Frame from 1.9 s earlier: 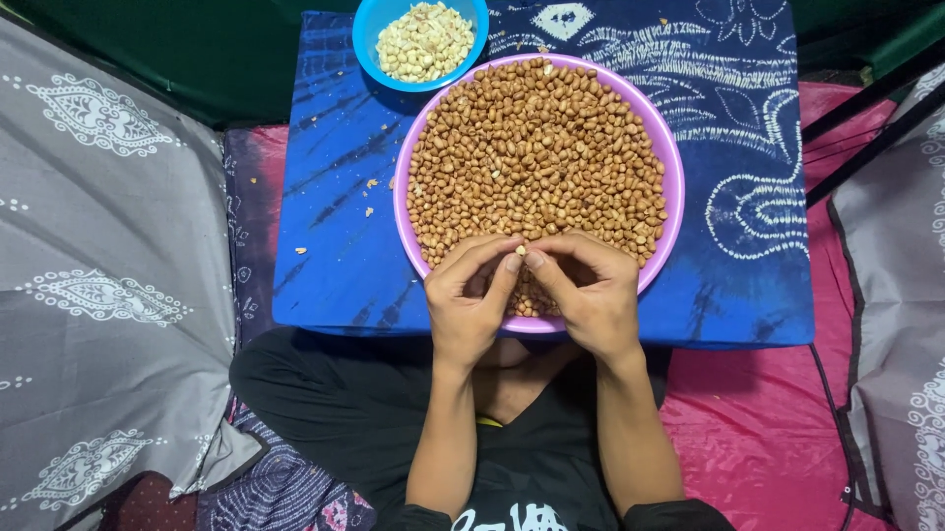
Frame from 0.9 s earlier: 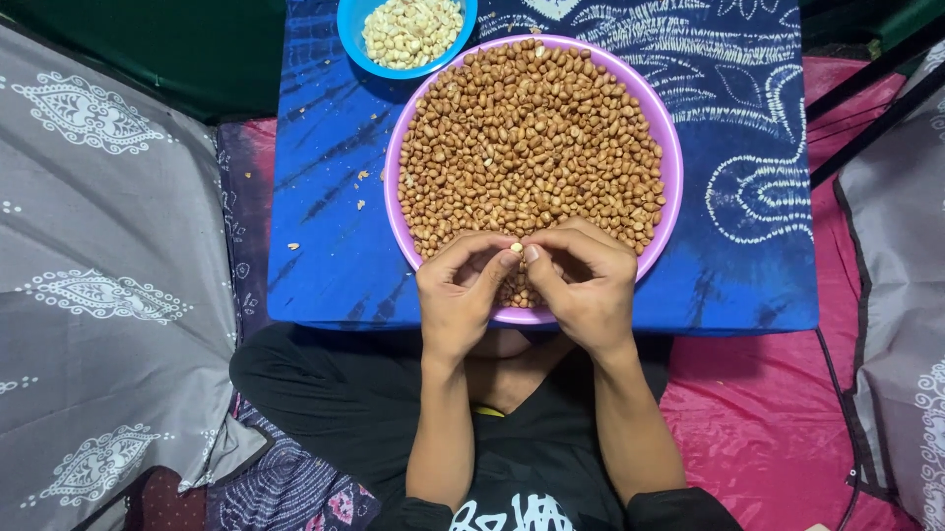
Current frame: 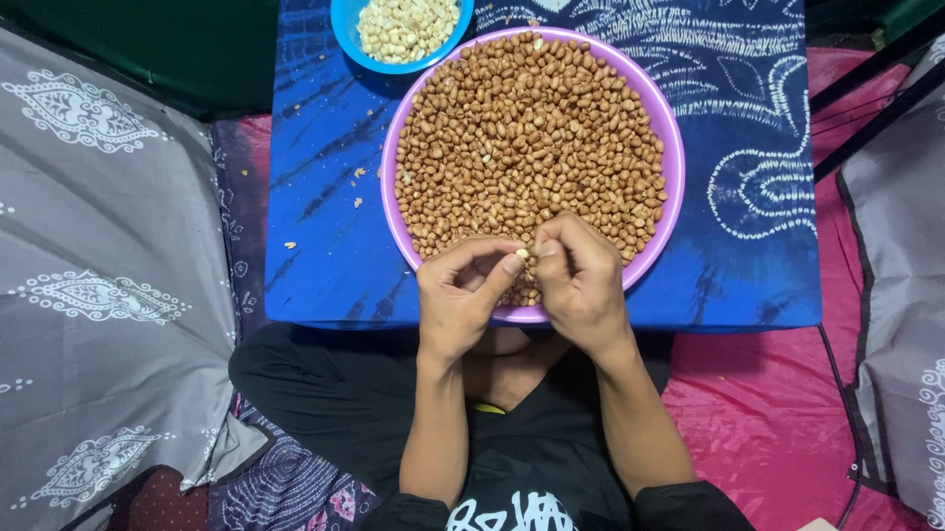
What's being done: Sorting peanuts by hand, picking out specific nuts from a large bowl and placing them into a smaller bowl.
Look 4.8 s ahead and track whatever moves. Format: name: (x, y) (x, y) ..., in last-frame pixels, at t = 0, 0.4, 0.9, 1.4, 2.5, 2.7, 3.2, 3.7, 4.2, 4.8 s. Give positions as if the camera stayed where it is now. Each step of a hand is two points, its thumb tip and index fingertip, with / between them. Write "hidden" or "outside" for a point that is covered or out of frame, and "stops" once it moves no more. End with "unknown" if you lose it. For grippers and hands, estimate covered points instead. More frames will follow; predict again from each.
pale partly peeled peanut: (521, 254) (510, 244) (513, 247) (518, 249) (518, 251) (520, 256) (500, 244) (512, 242) stops
left hand: (518, 261)/(517, 250) (509, 250)/(513, 235) (509, 252)/(515, 237) (513, 252)/(522, 239) (518, 256)/(514, 248) (519, 259)/(517, 255) (492, 251)/(495, 230) (505, 251)/(507, 237) (504, 247)/(510, 238) (511, 243)/(517, 235)
right hand: (548, 239)/(536, 259) (514, 251)/(515, 239) (521, 252)/(516, 251) (525, 240)/(519, 244) (525, 248)/(518, 250) (530, 246)/(519, 249) (545, 244)/(530, 246) (526, 247)/(519, 244) (516, 249)/(510, 240) (525, 240)/(515, 234)

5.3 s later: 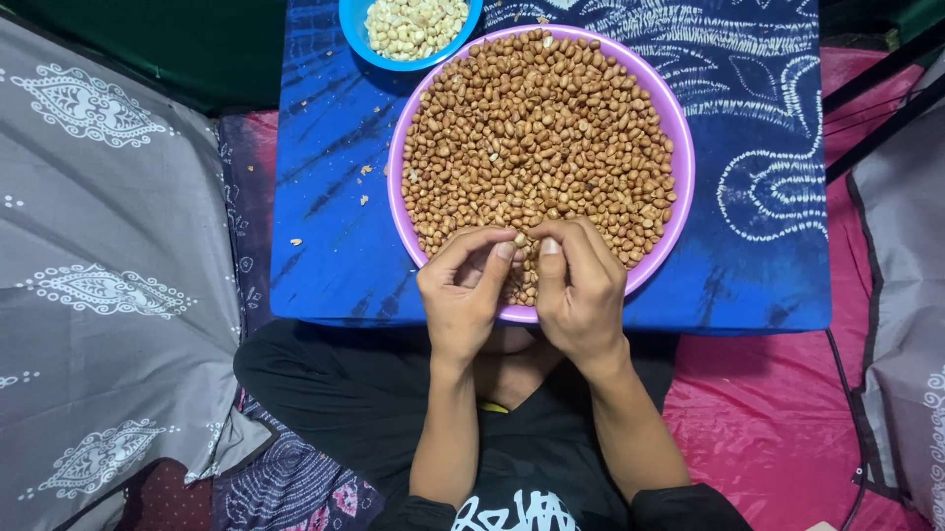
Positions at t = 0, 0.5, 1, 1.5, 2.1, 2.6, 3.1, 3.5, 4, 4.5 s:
pale partly peeled peanut: (520, 239) (522, 240) (510, 241) (520, 246) (526, 247) (532, 250) (526, 248) (529, 250) (522, 251) (530, 258)
left hand: (509, 245)/(513, 234) (508, 244)/(509, 232) (505, 246)/(506, 234) (515, 251)/(514, 241) (524, 255)/(521, 247) (526, 255)/(529, 250) (523, 252)/(521, 246) (527, 257)/(522, 252) (520, 254)/(521, 246) (527, 260)/(527, 253)
right hand: (551, 237)/(529, 237) (535, 247)/(533, 223) (550, 242)/(541, 249) (530, 252)/(525, 248) (537, 246)/(525, 242) (541, 244)/(531, 244) (540, 249)/(527, 247) (541, 246)/(528, 248) (533, 249)/(525, 251) (547, 247)/(537, 253)

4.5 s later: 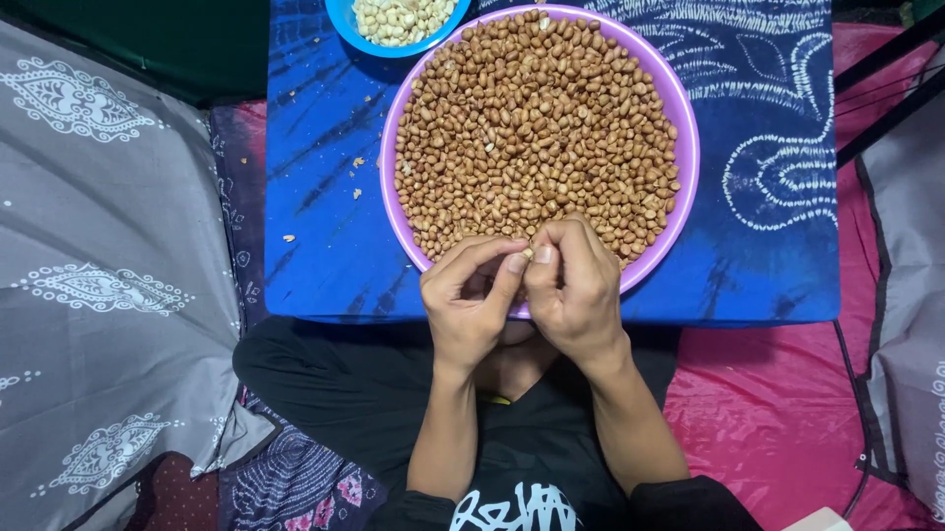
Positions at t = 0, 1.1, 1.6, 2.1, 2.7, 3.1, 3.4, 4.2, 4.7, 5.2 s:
left hand: (524, 255)/(525, 248) (519, 253)/(512, 247) (526, 258)/(522, 252) (519, 254)/(517, 246) (524, 254)/(522, 249) (516, 252)/(512, 242) stops
right hand: (545, 242)/(535, 248) (528, 246)/(521, 242) (538, 243)/(527, 243) (543, 245)/(521, 246) (539, 242)/(531, 249) (564, 229)/(552, 260) (546, 232)/(526, 219) (529, 244)/(519, 246) (521, 248)/(522, 240) (525, 247)/(517, 248)

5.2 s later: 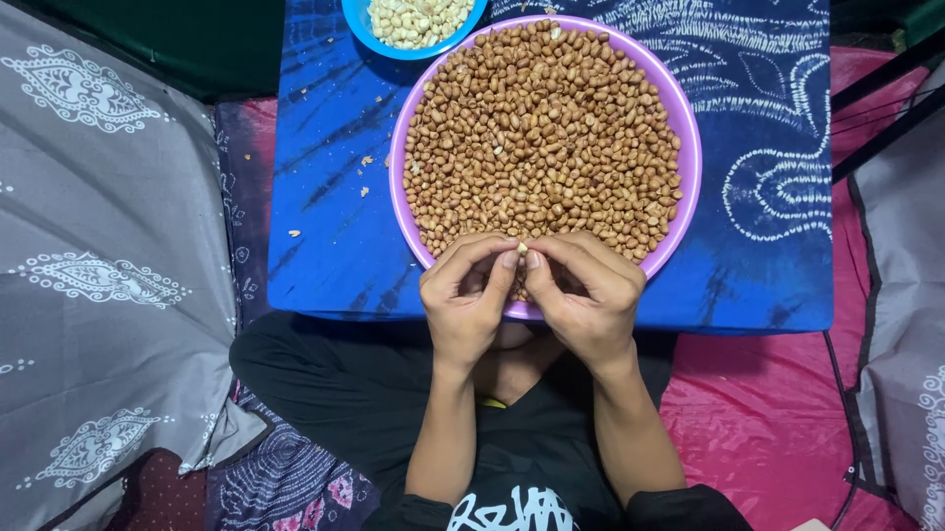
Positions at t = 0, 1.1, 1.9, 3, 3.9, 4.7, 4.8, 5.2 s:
pale partly peeled peanut: (521, 248) (516, 247) (449, 164) hidden hidden hidden hidden hidden
left hand: (514, 250)/(515, 246) (509, 252)/(510, 245) (432, 176)/(446, 158) (445, 229)/(442, 219) (479, 211)/(493, 132) (526, 277)/(536, 212) (518, 260)/(536, 203) (510, 246)/(534, 191)
right hand: (532, 248)/(524, 250) (553, 235)/(539, 243) (466, 168)/(449, 166) (537, 188)/(520, 183) (546, 207)/(528, 152) (553, 292)/(546, 227) (566, 256)/(546, 221) (565, 213)/(552, 198)

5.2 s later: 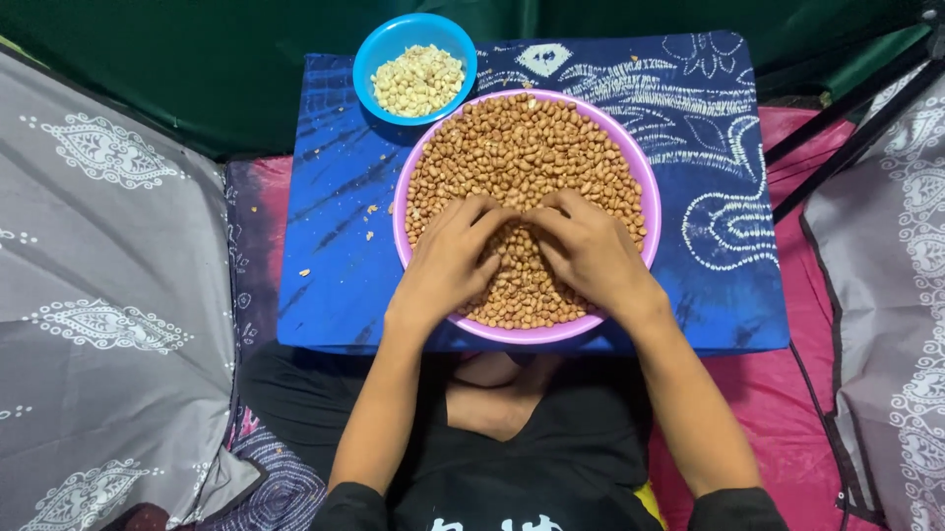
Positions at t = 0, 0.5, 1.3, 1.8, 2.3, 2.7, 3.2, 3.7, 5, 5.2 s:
brown-skinned peanut: hidden hidden hidden hidden hidden hidden hidden (503, 246) (531, 240) (528, 241)
left hand: (495, 264)/(513, 217) (481, 209)/(503, 202) (490, 236)/(493, 226) (494, 243)/(497, 238) (478, 239)/(492, 231) (461, 240)/(488, 227) (485, 252)/(500, 237) (491, 256)/(500, 238) (524, 246)/(530, 236) (521, 245)/(524, 238)
right hand: (539, 236)/(528, 223) (557, 219)/(538, 180) (535, 245)/(518, 232) (519, 256)/(513, 242) (519, 257)/(515, 245) (514, 260)/(507, 238) (516, 255)/(510, 243) (515, 256)/(507, 243) (542, 241)/(526, 248) (539, 246)/(529, 243)

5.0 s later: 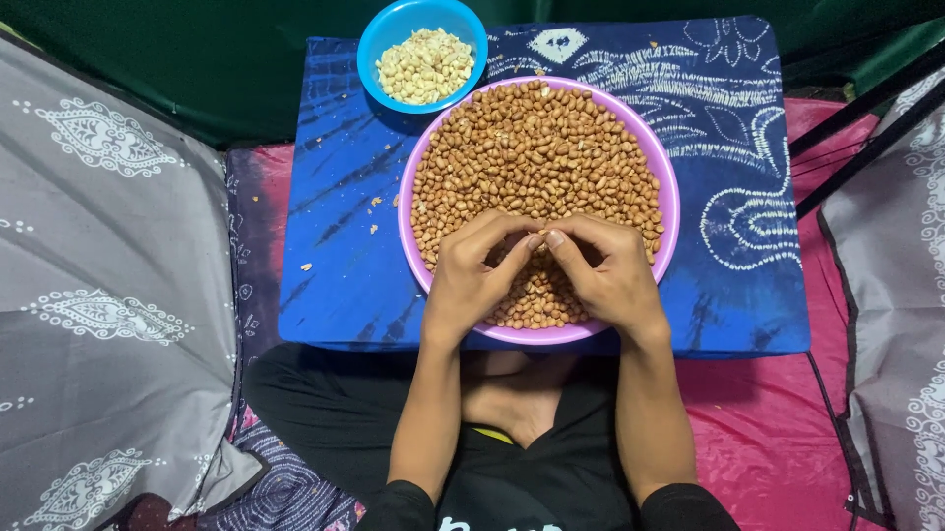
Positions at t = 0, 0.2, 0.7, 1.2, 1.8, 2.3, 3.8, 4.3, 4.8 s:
brown-skinned peanut: (543, 233) (540, 234) (537, 241) (534, 241) stops
left hand: (536, 239)/(543, 229) (533, 239)/(536, 231) (529, 245)/(533, 238) (527, 246)/(532, 239) (524, 246)/(532, 242) (522, 249)/(529, 243) (522, 253)/(530, 246) (526, 257)/(533, 253) (520, 253)/(528, 244)
right hand: (555, 233)/(537, 241) (552, 239)/(540, 235) (552, 242)/(540, 245) (555, 240)/(538, 249) (544, 249)/(537, 250) (544, 247)/(537, 243) (542, 251)/(536, 250) (538, 248)/(534, 253) (558, 241)/(535, 252)

